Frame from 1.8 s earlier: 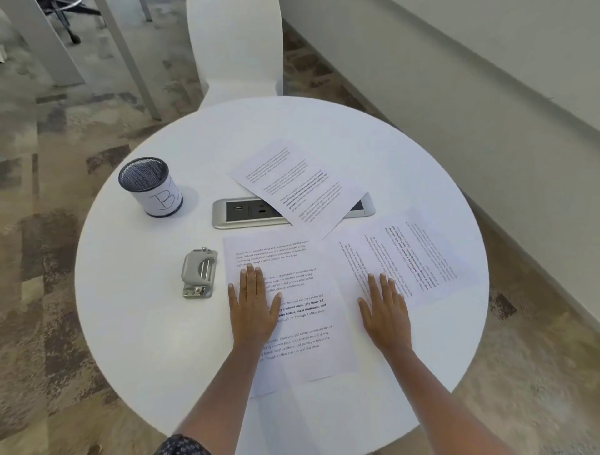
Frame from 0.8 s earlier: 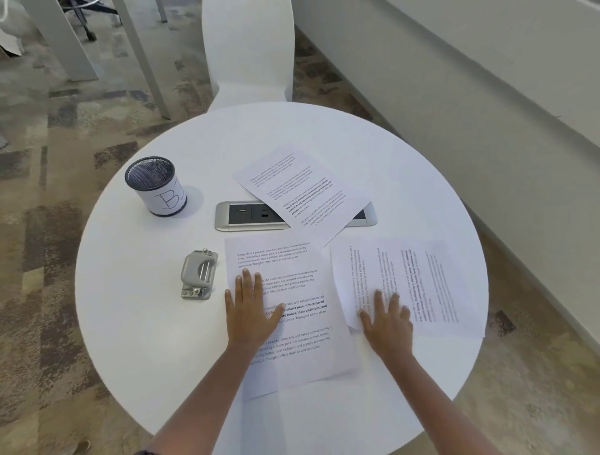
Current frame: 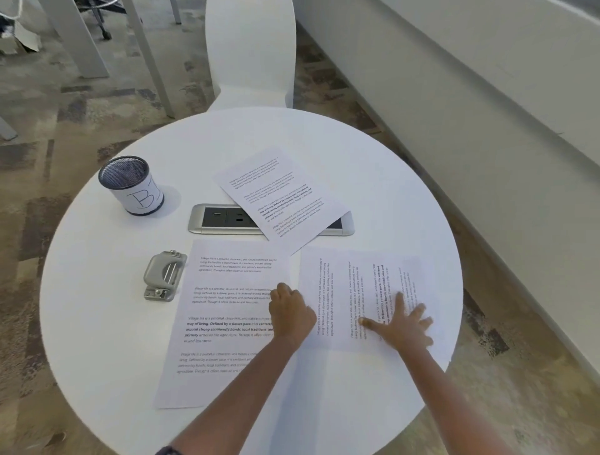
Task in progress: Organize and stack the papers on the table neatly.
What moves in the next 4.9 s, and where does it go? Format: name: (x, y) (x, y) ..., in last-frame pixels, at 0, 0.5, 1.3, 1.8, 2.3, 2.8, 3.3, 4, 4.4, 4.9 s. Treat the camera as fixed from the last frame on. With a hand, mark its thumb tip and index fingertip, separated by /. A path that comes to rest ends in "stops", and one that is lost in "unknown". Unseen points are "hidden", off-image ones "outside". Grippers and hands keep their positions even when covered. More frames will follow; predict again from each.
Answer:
printed paper sheet: (367, 300) (352, 296) (257, 317) (258, 306) (274, 305) (271, 304) (282, 284) (263, 217) (268, 214) (278, 219)
printed paper sheet: (230, 319) (230, 319) (230, 319) (194, 277) (223, 270) (207, 260) (269, 197) (195, 202) (202, 193) (214, 186)
printed paper sheet: (279, 199) (279, 199) (279, 199) (279, 199) (279, 199) (279, 199) (279, 199) (279, 199) (279, 199) (315, 188)
left hand: (304, 307)/(298, 300) (309, 296)/(300, 284) (205, 300)/(182, 291) (223, 299)/(198, 300) (239, 287)/(240, 299) (229, 294)/(227, 288) (234, 273)/(222, 267) (231, 228)/(230, 226) (232, 227)/(229, 225) (242, 221)/(242, 220)
right hand: (358, 319)/(402, 291) (370, 308)/(402, 284) (266, 316)/(290, 286) (287, 307)/(308, 285) (287, 302)/(304, 290) (304, 304)/(306, 295) (318, 301)/(314, 290) (331, 229)/(312, 240) (339, 223)/(332, 222) (338, 206)/(350, 209)

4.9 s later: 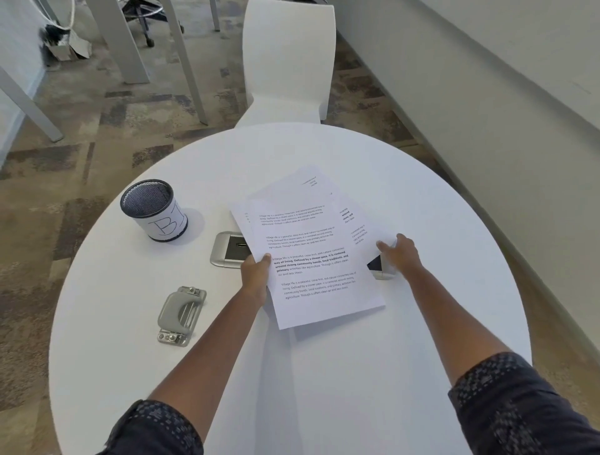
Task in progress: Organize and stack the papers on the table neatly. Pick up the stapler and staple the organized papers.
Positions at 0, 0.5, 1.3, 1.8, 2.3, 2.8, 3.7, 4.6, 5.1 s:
printed paper sheet: (309, 255) (316, 257) (326, 315) (328, 311) (330, 283) (329, 305) (337, 335) (332, 318) (337, 326)
left hand: (269, 256)/(269, 253) (275, 259)/(278, 257) (288, 304)/(283, 292) (277, 303)/(278, 289) (268, 271)/(259, 245) (271, 296)/(271, 281) (260, 290)/(257, 312) (249, 320)/(246, 306) (242, 287)/(194, 236)
right hand: (378, 243)/(391, 245) (393, 251)/(386, 240) (391, 388)/(378, 383) (378, 336)/(376, 324) (385, 309)/(391, 291) (376, 330)/(378, 317) (441, 335)/(438, 329) (386, 364)/(386, 355) (429, 346)/(421, 340)

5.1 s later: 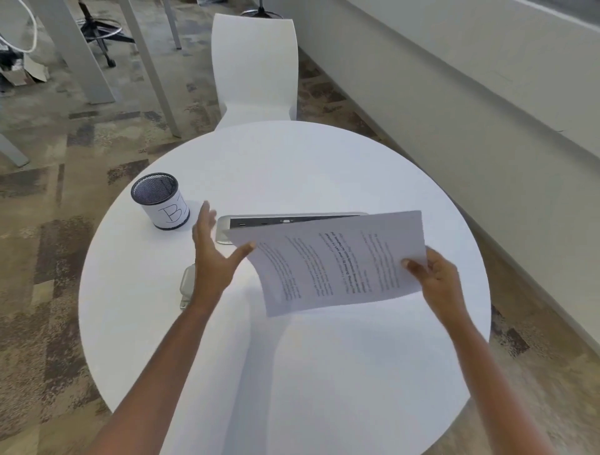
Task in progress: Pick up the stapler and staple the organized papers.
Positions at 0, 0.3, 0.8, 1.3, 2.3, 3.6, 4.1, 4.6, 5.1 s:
printed paper sheet: (336, 263) (337, 258) (336, 223) (325, 240) (324, 247) (320, 244) (314, 254) (316, 258) (297, 255)
left hand: (257, 237)/(212, 204) (294, 257)/(300, 250) (278, 240)/(283, 240) (287, 264)/(282, 266) (282, 273)/(279, 271) (252, 235)/(252, 230) (253, 264)/(250, 254) (253, 268)/(251, 261) (258, 266)/(254, 256)
right hand: (406, 262)/(400, 259) (408, 229)/(408, 234) (361, 269)/(369, 249) (359, 275)/(352, 271) (360, 288)/(356, 284) (405, 277)/(397, 255) (381, 275)/(377, 273) (382, 275)/(381, 273) (374, 288)/(407, 280)

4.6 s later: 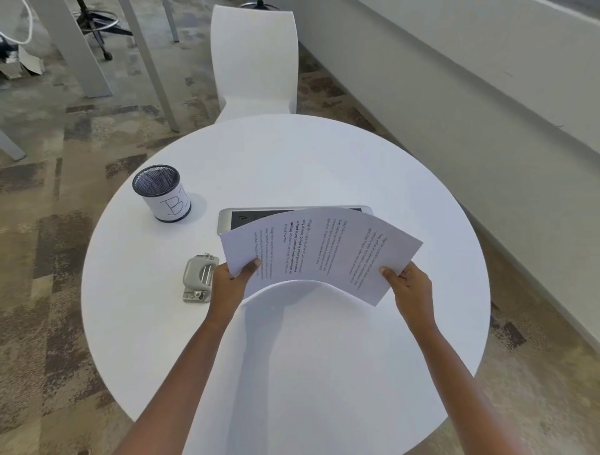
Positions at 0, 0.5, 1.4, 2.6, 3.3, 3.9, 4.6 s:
printed paper sheet: (319, 250) (300, 246) (327, 262) (327, 240) (326, 280) (336, 286) (330, 285)
gray metal hole punch (stapler): (199, 278) (199, 278) (199, 278) (199, 278) (200, 277) (204, 278) (251, 279)
left hand: (256, 259)/(254, 252) (261, 257)/(257, 247) (251, 265)/(249, 254) (260, 246)/(265, 232) (193, 273)/(175, 265) (207, 271)/(201, 274) (250, 271)/(258, 270)
right hand: (385, 267)/(384, 264) (376, 279)/(408, 272) (363, 290)/(359, 274) (370, 275)/(362, 267) (370, 301)/(363, 291) (378, 310)/(371, 300) (377, 307)/(368, 296)

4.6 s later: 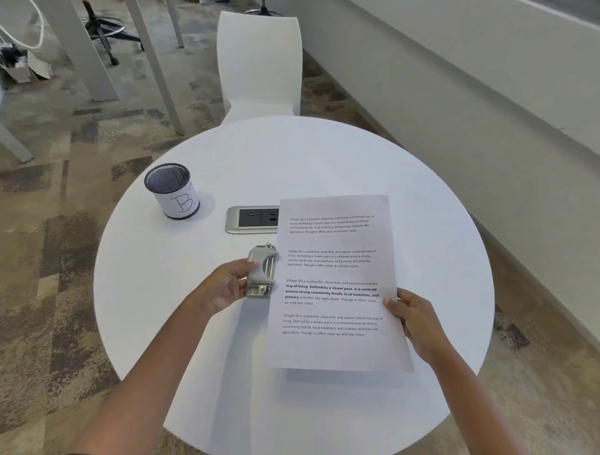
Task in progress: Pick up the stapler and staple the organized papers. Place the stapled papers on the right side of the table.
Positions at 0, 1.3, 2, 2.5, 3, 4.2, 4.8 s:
printed paper sheet: (337, 280) (335, 279) (340, 280) (336, 278) (342, 279) (372, 276) (365, 277)
gray metal hole punch (stapler): (262, 270) (272, 270) (274, 273) (274, 277) (275, 272) (218, 270) (208, 262)
left hand: (259, 265)/(267, 264) (274, 263)/(277, 267) (274, 268)/(274, 272) (275, 275)/(272, 273) (278, 265)/(277, 268) (217, 256)/(221, 266) (211, 252)/(208, 266)
right hand: (383, 301)/(375, 290) (382, 301)/(374, 290) (386, 298)/(378, 288) (384, 296)/(377, 287) (389, 299)/(381, 289) (425, 314)/(408, 293) (414, 311)/(398, 293)

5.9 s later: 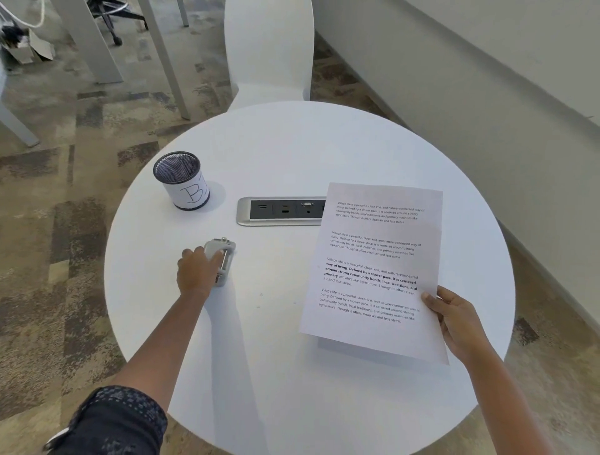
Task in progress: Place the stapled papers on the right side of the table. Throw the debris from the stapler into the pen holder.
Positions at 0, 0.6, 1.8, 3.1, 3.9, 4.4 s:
printed paper sheet: (377, 268) (396, 275) (439, 306) (453, 299) stops
left hand: (217, 251)/(201, 257) (285, 242)/(285, 237) (381, 285)/(384, 284) (392, 284)/(399, 280) (263, 281)/(269, 272) (193, 259)/(190, 254)
right hand: (419, 294)/(413, 283) (455, 317)/(434, 295) (489, 320)/(484, 313) (507, 309)/(510, 295) (334, 301)/(326, 300) (299, 303)/(297, 305)

